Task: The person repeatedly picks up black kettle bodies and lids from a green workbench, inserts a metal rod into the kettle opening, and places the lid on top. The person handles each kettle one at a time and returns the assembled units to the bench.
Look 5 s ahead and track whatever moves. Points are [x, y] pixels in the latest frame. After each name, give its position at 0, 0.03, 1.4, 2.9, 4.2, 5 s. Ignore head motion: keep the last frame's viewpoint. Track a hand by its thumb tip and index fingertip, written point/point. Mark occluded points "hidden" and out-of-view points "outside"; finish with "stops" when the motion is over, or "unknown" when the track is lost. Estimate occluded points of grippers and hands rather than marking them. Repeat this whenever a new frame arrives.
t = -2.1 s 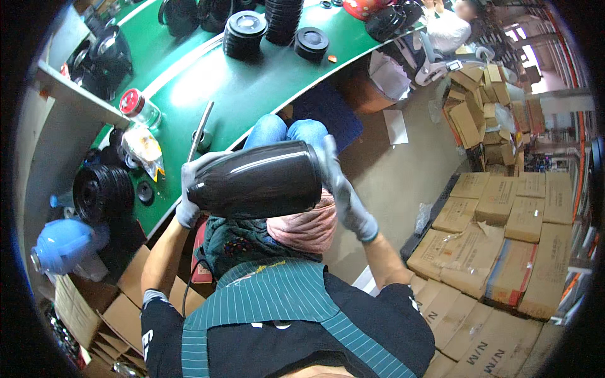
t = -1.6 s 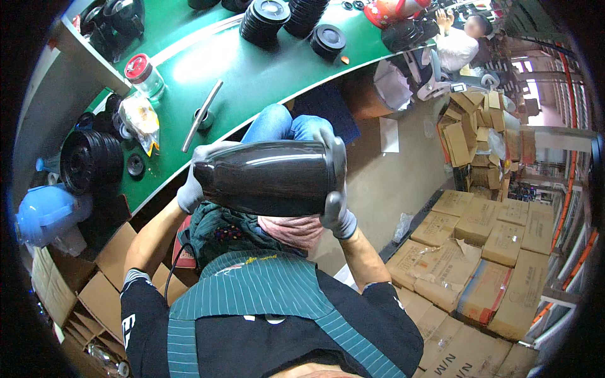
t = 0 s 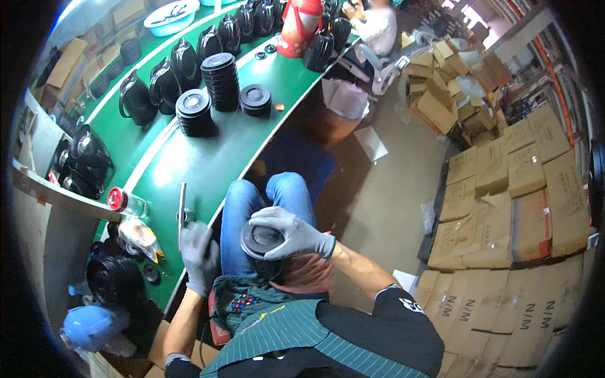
black kettle body: [268, 262] [267, 264] [277, 270] [264, 280] [134, 130] [146, 104]
round black lid: [262, 237] [261, 239] [268, 254] [262, 253] hidden hidden
metal T-handle rod tool: [182, 213] [183, 211] [273, 236] [190, 198] [183, 195] [183, 195]
left hand: [220, 249]/[216, 231] [209, 240]/[198, 223] [264, 248]/[245, 214] [184, 214]/[191, 217] [133, 143]/[121, 134] [96, 149]/[89, 141]
right hand: [268, 252]/[252, 218] [267, 254]/[252, 219] [273, 208]/[256, 211] [274, 285]/[269, 234] [197, 206]/[216, 186] [201, 205]/[228, 186]

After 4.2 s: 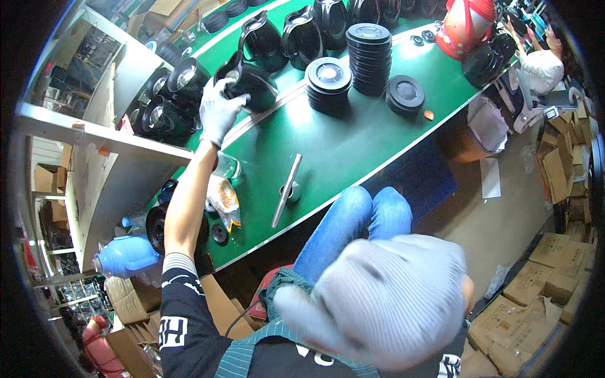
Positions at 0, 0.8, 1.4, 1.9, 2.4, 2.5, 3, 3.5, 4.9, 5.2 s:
black kettle body: [249, 87] [276, 60] stops
black kettle body: [191, 81] [201, 81] [248, 112] [310, 251] [297, 248] [289, 230] [273, 208] [292, 225] [316, 240] [312, 239]
silver glass liner: [187, 76] [189, 72] [223, 141] [336, 262] [298, 254] [294, 230] [282, 196] hidden hidden hidden
round black lid: [406, 92] [406, 92] [406, 92] [406, 92] [406, 92] [406, 92] [408, 88] [341, 235] [364, 291] [365, 290]
left hand: [246, 97]/[232, 82] [201, 86]/[194, 76] [241, 154]/[246, 140] [254, 225]/[261, 212] [277, 221]/[291, 209] [270, 213]/[284, 203] [259, 203]/[278, 200] [258, 209]/[283, 211] [272, 219]/[305, 224] [273, 246]/[283, 230]
right hand: [297, 303]/[335, 306] [304, 288]/[350, 287] [274, 180]/[255, 138] [345, 295]/[357, 289] [335, 304]/[323, 291] [362, 260]/[347, 235] [390, 102]/[414, 75] [324, 287]/[330, 221] [359, 331]/[369, 284] [358, 335]/[370, 282]

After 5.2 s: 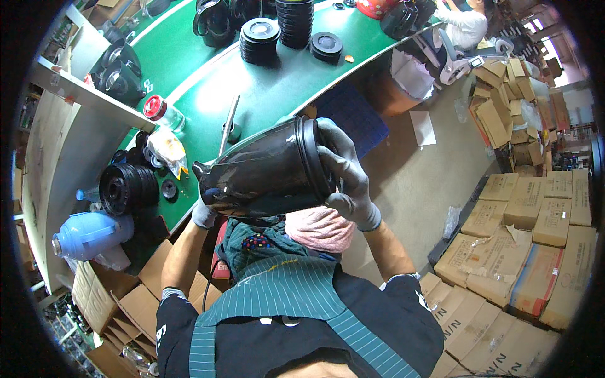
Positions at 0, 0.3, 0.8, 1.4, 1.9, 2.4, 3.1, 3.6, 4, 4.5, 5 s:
black kettle body: [257, 173] [267, 168] [255, 185] [277, 178] [274, 176] [269, 180] stops
round black lid: [315, 161] [325, 154] [309, 171] [333, 164] [328, 157] [315, 158] stops
left hand: [222, 184]/[229, 169] [230, 172]/[227, 144] [216, 178]/[240, 171] [227, 181]/[235, 159] [223, 182]/[229, 160] [226, 186]/[233, 166] [225, 189]/[234, 169] [224, 187]/[232, 167] [226, 187]/[234, 167] [232, 185]/[239, 163] [232, 184]/[241, 165]
right hand: [324, 207]/[316, 144] [348, 142]/[324, 124] [310, 206]/[303, 141] [344, 159]/[320, 129] [329, 158]/[316, 124] [303, 158]/[308, 132] [305, 157]/[305, 140] [305, 164]/[304, 142] [316, 153]/[307, 144] [299, 164]/[319, 138] [323, 150]/[318, 139]

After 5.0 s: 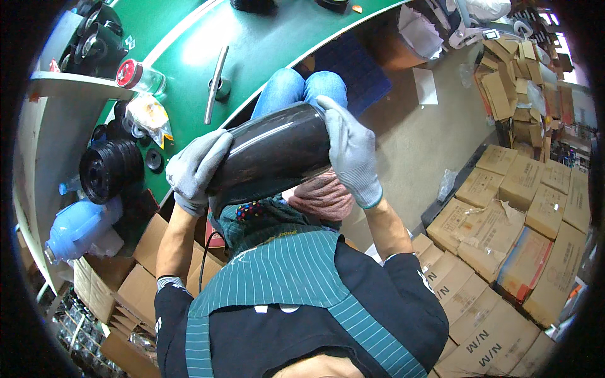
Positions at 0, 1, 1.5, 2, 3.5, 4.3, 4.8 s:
black kettle body: [268, 153] [252, 172] [225, 131] [249, 138] hidden hidden hidden
silver glass liner: hidden [266, 170] hidden hidden [409, 217] [383, 157] [372, 140]
round black lid: [324, 128] [289, 73] [266, 36] [278, 35] stops
left hand: [221, 157]/[230, 134] [253, 192]/[256, 162] [184, 141]/[174, 121] [192, 156]/[193, 132] unknown
right hand: [330, 114]/[323, 99] [294, 130]/[292, 45] [252, 48]/[262, 25] [305, 134]/[292, 102] [414, 235]/[414, 212] [405, 164]/[392, 139] [402, 146]/[375, 122]

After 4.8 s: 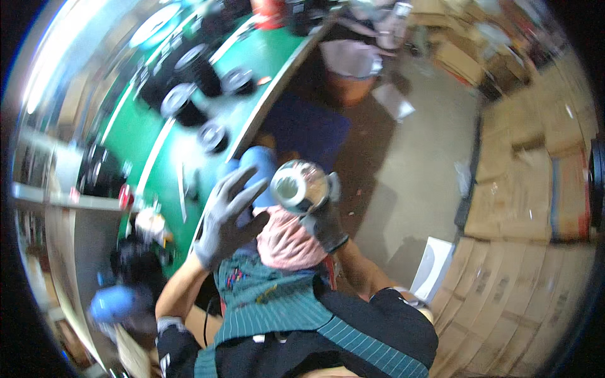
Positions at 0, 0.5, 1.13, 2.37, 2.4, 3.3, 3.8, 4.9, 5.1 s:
silver glass liner: [300, 186] [219, 207] [128, 362] outside outside hidden hidden hidden hidden
black kettle body: hidden hidden hidden [84, 174] [84, 174] [101, 154] [103, 149] [179, 193] [179, 199]
left hand: [261, 215]/[264, 182] [214, 250]/[194, 243] outside outside outside [106, 158]/[96, 151] [100, 148]/[95, 144] [192, 243]/[181, 226] [188, 226]/[175, 213]
right hand: [330, 176]/[297, 170] [246, 211]/[245, 168] [128, 280]/[123, 286] [200, 226]/[192, 238] [203, 222]/[193, 235] [276, 186]/[254, 209] [268, 184]/[241, 203] [214, 188]/[217, 163] [218, 187]/[229, 177]

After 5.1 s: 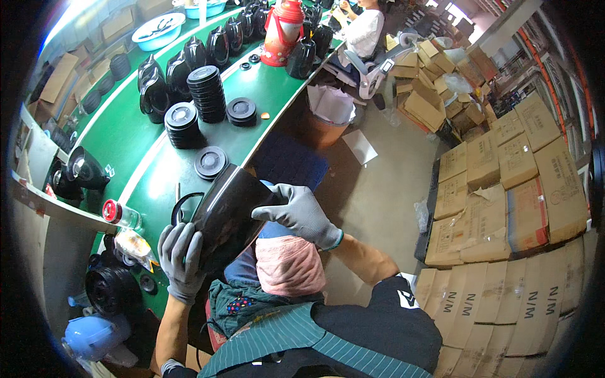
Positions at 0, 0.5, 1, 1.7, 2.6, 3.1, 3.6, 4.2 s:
round black lid: [212, 162] [212, 162] [212, 162] [212, 162] [209, 168] [245, 204] [269, 222] [257, 251]
black kettle body: [227, 217] [209, 226] [162, 228] [170, 234] [180, 237] [198, 240] [213, 256] [228, 267]
left hand: [205, 250]/[198, 233] [180, 228]/[175, 212] [200, 263]/[189, 238] [196, 258]/[191, 242] [177, 263]/[168, 252] [180, 258]/[171, 240] [191, 262]/[183, 242] [215, 265]/[228, 253]
right hand: [255, 210]/[262, 202] [252, 211]/[250, 214] [231, 328]/[251, 304] [254, 225]/[257, 217] [198, 170]/[204, 148] [259, 204]/[238, 189] [278, 249]/[259, 195] [276, 298]/[249, 238]

